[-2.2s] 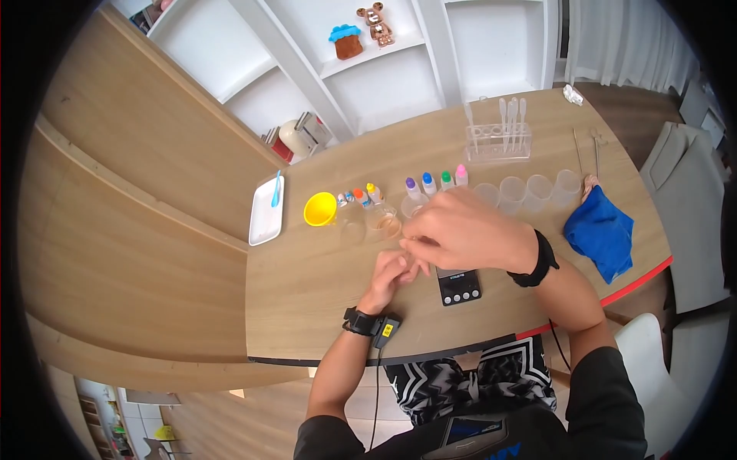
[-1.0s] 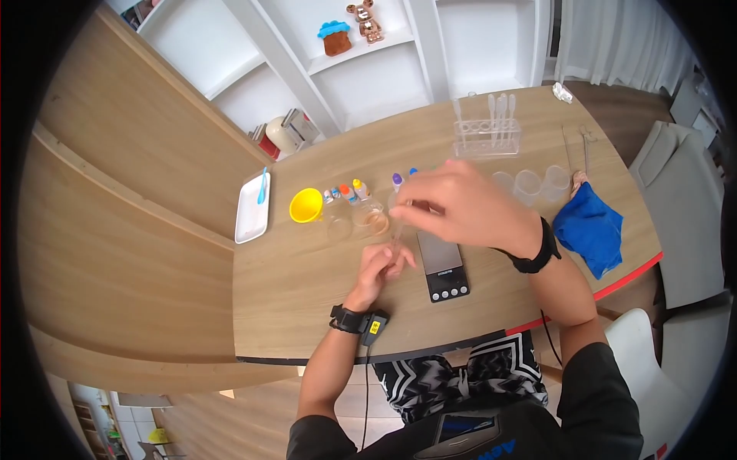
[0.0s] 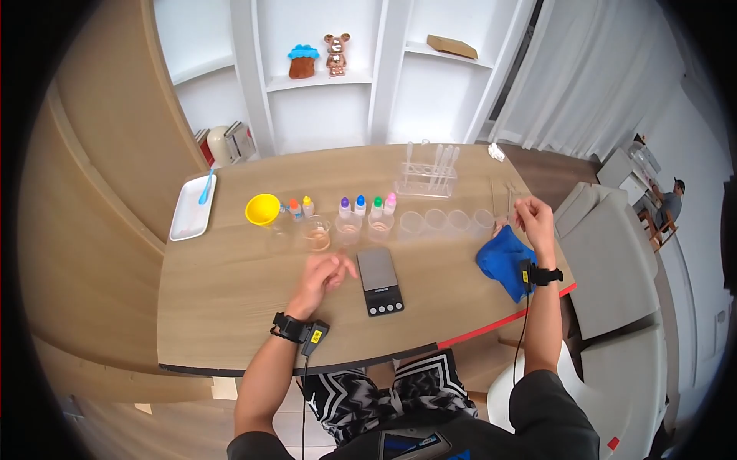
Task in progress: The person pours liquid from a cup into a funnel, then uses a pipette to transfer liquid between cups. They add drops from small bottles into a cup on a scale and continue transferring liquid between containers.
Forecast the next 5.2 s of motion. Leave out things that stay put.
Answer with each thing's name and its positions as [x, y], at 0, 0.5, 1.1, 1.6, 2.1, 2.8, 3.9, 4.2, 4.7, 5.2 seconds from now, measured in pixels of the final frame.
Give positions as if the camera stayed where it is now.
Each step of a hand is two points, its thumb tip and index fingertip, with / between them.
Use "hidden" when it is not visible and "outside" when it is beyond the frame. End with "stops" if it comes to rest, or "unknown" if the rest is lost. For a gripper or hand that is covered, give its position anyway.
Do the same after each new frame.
clear test tube: hidden hidden hidden [340, 258] [356, 255] [367, 256] [368, 250] [347, 243] [320, 256] [316, 251]
translucent plastic cup: [411, 224] [411, 224] [397, 252] [380, 261] stops
left hand: [335, 255]/[350, 278] [334, 254]/[349, 276] [335, 254]/[349, 276] [335, 255]/[343, 271] [343, 263]/[337, 259] [348, 260]/[350, 247] [351, 253]/[355, 244] [341, 249]/[337, 250] [309, 250]/[325, 261] [308, 250]/[323, 260]
right hand: [520, 198]/[517, 208] [458, 216]/[462, 192] [403, 259]/[394, 231] [385, 275]/[376, 239] [385, 275]/[380, 245] [385, 276]/[380, 245] [386, 274]/[381, 244] [386, 274]/[381, 243] [381, 273]/[376, 241] [386, 268]/[380, 236]

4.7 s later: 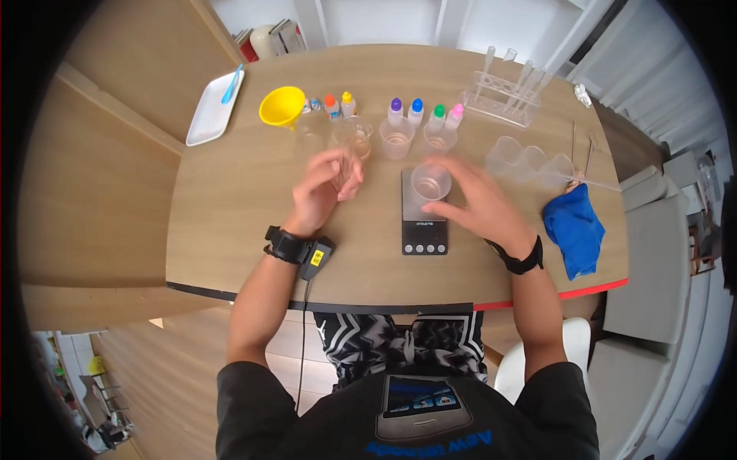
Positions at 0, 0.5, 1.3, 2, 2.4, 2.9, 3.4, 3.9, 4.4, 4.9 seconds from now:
right hand: [428, 206]/[430, 162] [437, 201]/[436, 155] [418, 260]/[417, 255] [440, 251]/[430, 243] [434, 262]/[424, 250] [451, 237]/[466, 238] [443, 250]/[444, 248] [441, 251]/[455, 253] [452, 237]/[476, 241] [447, 252]/[467, 252]

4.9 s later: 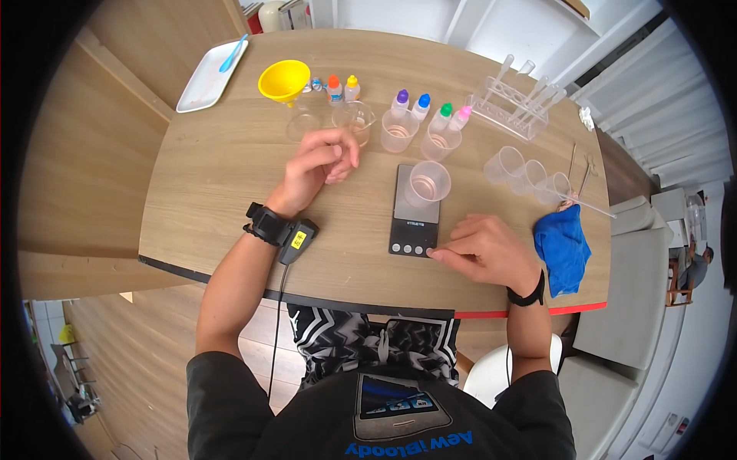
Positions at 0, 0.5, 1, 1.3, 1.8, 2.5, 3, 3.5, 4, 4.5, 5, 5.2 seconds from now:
translucent plastic cup: [427, 184] [427, 184] [427, 184] [427, 187] [423, 194] [472, 140] stops
left hand: [338, 150]/[352, 161] [341, 151]/[353, 163] [342, 154]/[352, 165] [342, 155]/[351, 166] [343, 155]/[352, 167] [343, 158]/[353, 169] [345, 161]/[355, 172] [350, 166]/[358, 176] stops
right hand: [438, 256]/[458, 258] [445, 249]/[474, 254] [470, 212]/[486, 219] [440, 215]/[437, 167] [429, 212]/[410, 178] [465, 154]/[463, 120] [480, 183]/[483, 185] [463, 205]/[464, 214] [458, 201]/[459, 211] stops

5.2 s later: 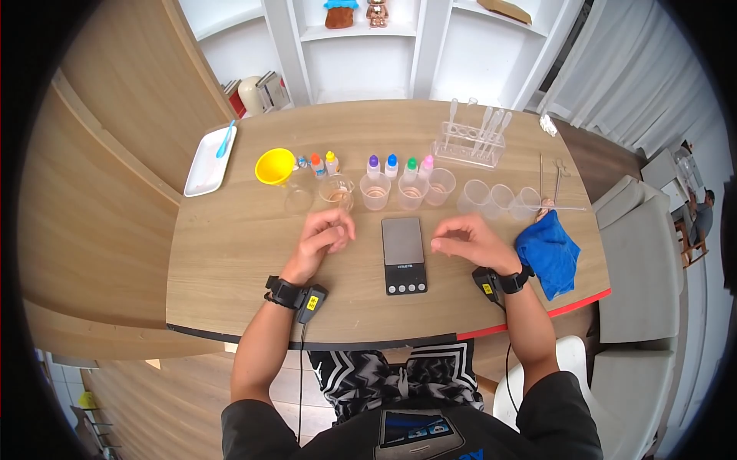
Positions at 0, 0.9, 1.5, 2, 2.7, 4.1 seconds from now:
left hand: [343, 231]/[349, 238] [343, 230]/[350, 237] [343, 231]/[350, 238] [344, 231]/[350, 238] [363, 232]/[377, 248] [340, 211]/[322, 184]
right hand: [432, 244]/[434, 250] [432, 245]/[434, 249] [432, 247]/[434, 250] [432, 248]/[432, 251] [432, 249]/[429, 248] [467, 230]/[461, 232]

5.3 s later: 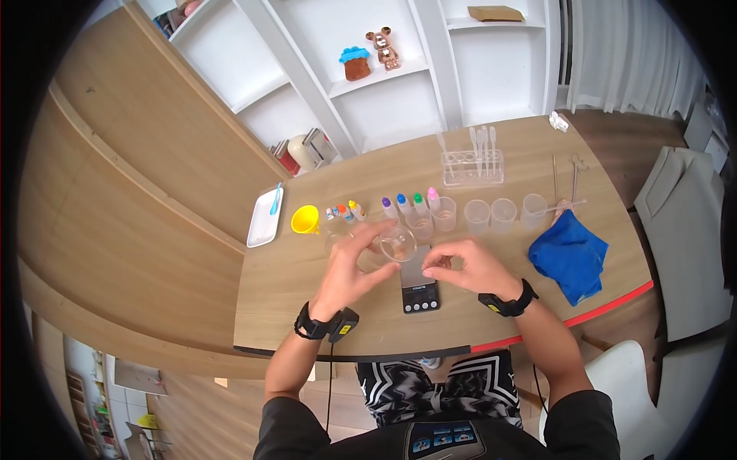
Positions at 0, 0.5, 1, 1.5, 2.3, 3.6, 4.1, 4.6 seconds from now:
glass beaker: [394, 243] [395, 246] [396, 249] [397, 250] [395, 249] [356, 237] stops
left hand: [393, 268]/[394, 222] [392, 270]/[402, 221] [394, 269]/[408, 223] [393, 271]/[409, 224] [391, 273]/[406, 226] [359, 250]/[344, 222] [432, 289]/[440, 280] [386, 265]/[386, 270]

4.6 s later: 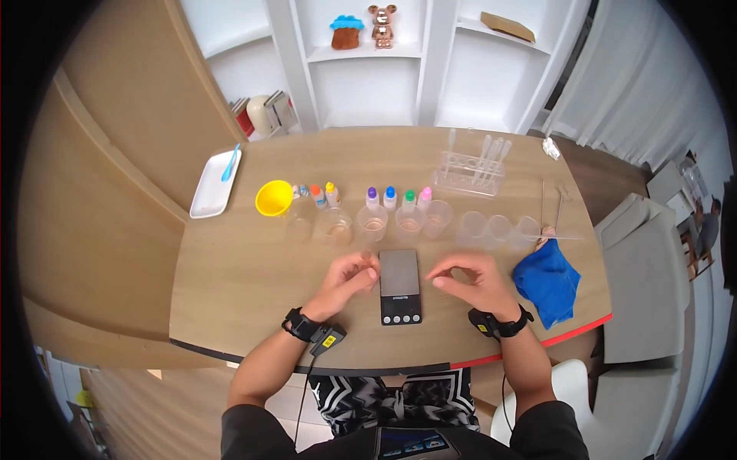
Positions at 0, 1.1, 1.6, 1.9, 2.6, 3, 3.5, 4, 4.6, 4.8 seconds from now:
dropper bottle with purple collar: [372, 200] [386, 174] [403, 288] [402, 291] [404, 287] [406, 287] [408, 279] [405, 276] [432, 256] [425, 263]
purple bottle cap: [372, 192] [392, 159] [416, 287] [410, 293] [410, 291] [407, 287] [465, 282] [447, 292] [418, 307] [418, 307]
left hand: [376, 273]/[373, 278] [365, 277]/[365, 277] [396, 306]/[398, 292] [397, 307]/[405, 297] [394, 301]/[404, 296] [397, 300]/[404, 299] [392, 297]/[404, 300] [390, 291]/[393, 300] [377, 276]/[397, 304] [380, 277]/[384, 309]
right hand: [433, 283]/[430, 277] [388, 171]/[389, 165] [406, 288]/[420, 283] [411, 304]/[411, 290] [408, 298]/[400, 283] [414, 291]/[408, 283] [463, 288]/[460, 282] [398, 292]/[397, 269] [420, 276]/[405, 248] [423, 277]/[400, 255]

